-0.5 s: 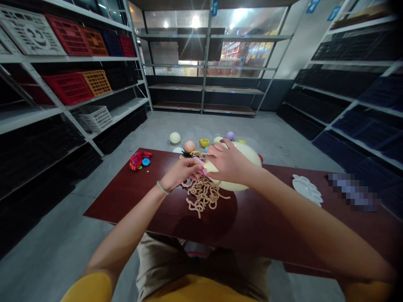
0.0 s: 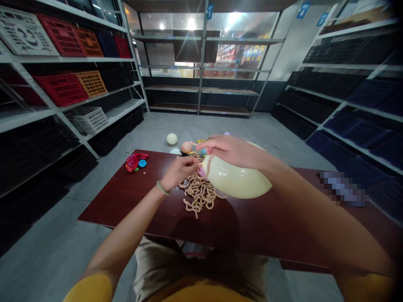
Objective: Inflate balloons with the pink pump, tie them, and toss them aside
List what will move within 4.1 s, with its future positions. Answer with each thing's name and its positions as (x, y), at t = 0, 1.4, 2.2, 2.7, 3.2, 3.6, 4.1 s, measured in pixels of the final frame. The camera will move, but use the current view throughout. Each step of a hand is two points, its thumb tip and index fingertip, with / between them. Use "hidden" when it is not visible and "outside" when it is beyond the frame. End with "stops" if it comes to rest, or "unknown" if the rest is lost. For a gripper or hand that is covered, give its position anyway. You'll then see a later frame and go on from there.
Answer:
cream balloon: (238, 173) (226, 181) (203, 126) (211, 142) (212, 150) (215, 150) (210, 157)
short beige string: (208, 164) (197, 159) (186, 165) (200, 168) (197, 173) (201, 175) (206, 164)
left hand: (202, 165)/(202, 169) (194, 163)/(194, 167) (188, 158)/(187, 159) (196, 167)/(193, 171) (198, 175)/(197, 180) (201, 176)/(201, 180) (205, 171)/(206, 171)

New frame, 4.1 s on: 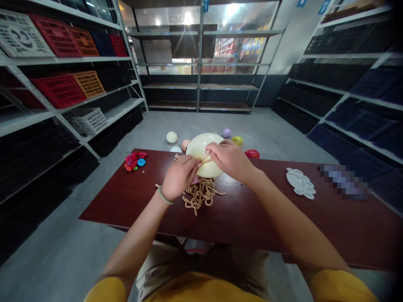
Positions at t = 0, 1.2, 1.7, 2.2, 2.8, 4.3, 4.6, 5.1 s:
cream balloon: (207, 154) (203, 181) (207, 182) (217, 200) (219, 197) (228, 202) (227, 182) (215, 173)
short beige string: (203, 160) (193, 143) (195, 146) (200, 153) (199, 154) (199, 157) (190, 152) (187, 153)
left hand: (202, 167)/(202, 168) (188, 147)/(191, 143) (193, 153)/(194, 158) (198, 155)/(194, 164) (198, 149)/(194, 160) (207, 161)/(205, 170) (200, 154)/(200, 163) (197, 156)/(196, 163)
right hand: (210, 151)/(206, 155) (200, 136)/(193, 138) (198, 141)/(190, 143) (209, 148)/(207, 143) (212, 161)/(202, 157) (194, 143)/(196, 141) (207, 150)/(203, 154) (203, 164)/(204, 167)

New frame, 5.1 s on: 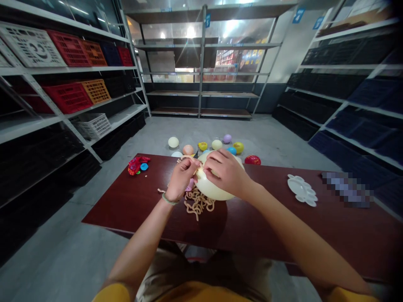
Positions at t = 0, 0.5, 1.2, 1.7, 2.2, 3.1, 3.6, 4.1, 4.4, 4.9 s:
cream balloon: (217, 178) (217, 178) (214, 185) (214, 182) (209, 168) (210, 144) (226, 139) (228, 127) (220, 145) (220, 145)
short beige string: (191, 159) (194, 161) (190, 164) (195, 169) (193, 166) (193, 173) (204, 156) hidden hidden hidden
left hand: (200, 161)/(199, 168) (201, 166)/(201, 168) (194, 167)/(194, 165) (193, 166)/(193, 166) (190, 163)/(190, 164) (200, 173)/(198, 174) (206, 157)/(194, 143) (211, 136)/(205, 129) (198, 139)/(200, 139) (146, 165)/(149, 164)
right hand: (206, 169)/(206, 172) (205, 165)/(202, 167) (199, 168)/(201, 171) (200, 165)/(200, 168) (208, 168)/(208, 171) (226, 160)/(223, 146) (236, 149)/(245, 138) (236, 137)/(245, 131) (222, 144)/(222, 146) (164, 162)/(161, 161)

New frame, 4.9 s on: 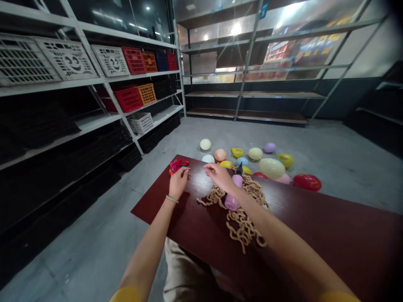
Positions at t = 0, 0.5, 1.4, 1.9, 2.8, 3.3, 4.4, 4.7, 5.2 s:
red patterned balloon: hidden (183, 163) (213, 178) (249, 190) (216, 171) (209, 174) (204, 175) (206, 174) (216, 176)
pink hand pump: (234, 190) (234, 190) (234, 190) (234, 190) (234, 190) (233, 190) (255, 202) (253, 202) (251, 203)
left hand: (188, 171)/(190, 170) (175, 174)/(178, 175) (211, 171)/(211, 162) (245, 192)/(244, 187) (223, 173)/(230, 170) (219, 174)/(213, 169) (212, 174)/(208, 170) (215, 173)/(210, 169) (222, 175)/(224, 174)
right hand: (206, 170)/(203, 168) (186, 162)/(188, 159) (220, 171)/(218, 170) (265, 191)/(263, 190) (231, 182)/(232, 181) (231, 183)/(239, 178) (263, 215)/(254, 196) (260, 215)/(252, 197) (257, 215)/(253, 196)

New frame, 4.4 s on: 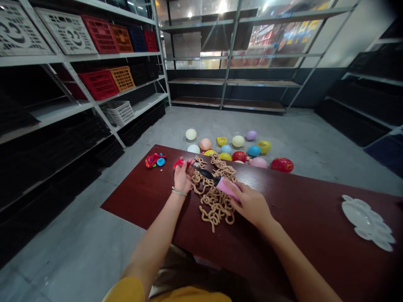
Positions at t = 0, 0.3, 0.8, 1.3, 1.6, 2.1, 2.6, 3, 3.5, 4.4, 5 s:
red patterned balloon: (179, 164) (181, 162) (189, 164) (166, 145) (162, 128) (168, 132) (189, 145) (161, 145) (177, 157) (160, 131) (172, 144)
pink hand pump: (225, 185) (223, 186) (221, 186) (228, 185) (227, 186) (223, 188) (228, 187) (221, 190) stops
left hand: (186, 161)/(183, 158) (189, 160)/(185, 156) (195, 161)/(197, 161) (173, 136)/(181, 143) (178, 132)/(183, 141) (182, 138)/(186, 145) (207, 152)/(208, 159) (181, 146)/(183, 152) (191, 155)/(192, 161) (176, 139)/(178, 146) (195, 149)/(196, 156)
right hand: (232, 196)/(225, 180) (229, 197)/(223, 181) (227, 196)/(224, 179) (231, 196)/(230, 177) (228, 198)/(230, 179) (223, 202)/(224, 183) (228, 198)/(230, 185) (226, 203)/(226, 189) (224, 204)/(224, 189) stops

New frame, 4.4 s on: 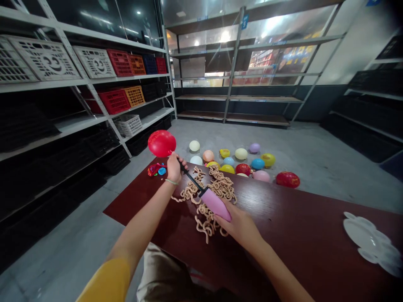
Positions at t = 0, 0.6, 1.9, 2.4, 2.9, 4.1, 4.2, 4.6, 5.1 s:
red patterned balloon: (162, 143) (172, 155) (163, 151) (161, 150) (182, 152) (155, 135) (160, 143) (177, 157) (181, 152)
left hand: (176, 151)/(178, 157) (192, 159)/(193, 166) (187, 157)/(189, 164) (176, 147)/(178, 153) (199, 162)/(201, 170) (179, 149)/(180, 154) (185, 155)/(186, 161) (189, 161)/(191, 168) (196, 166)/(198, 172)

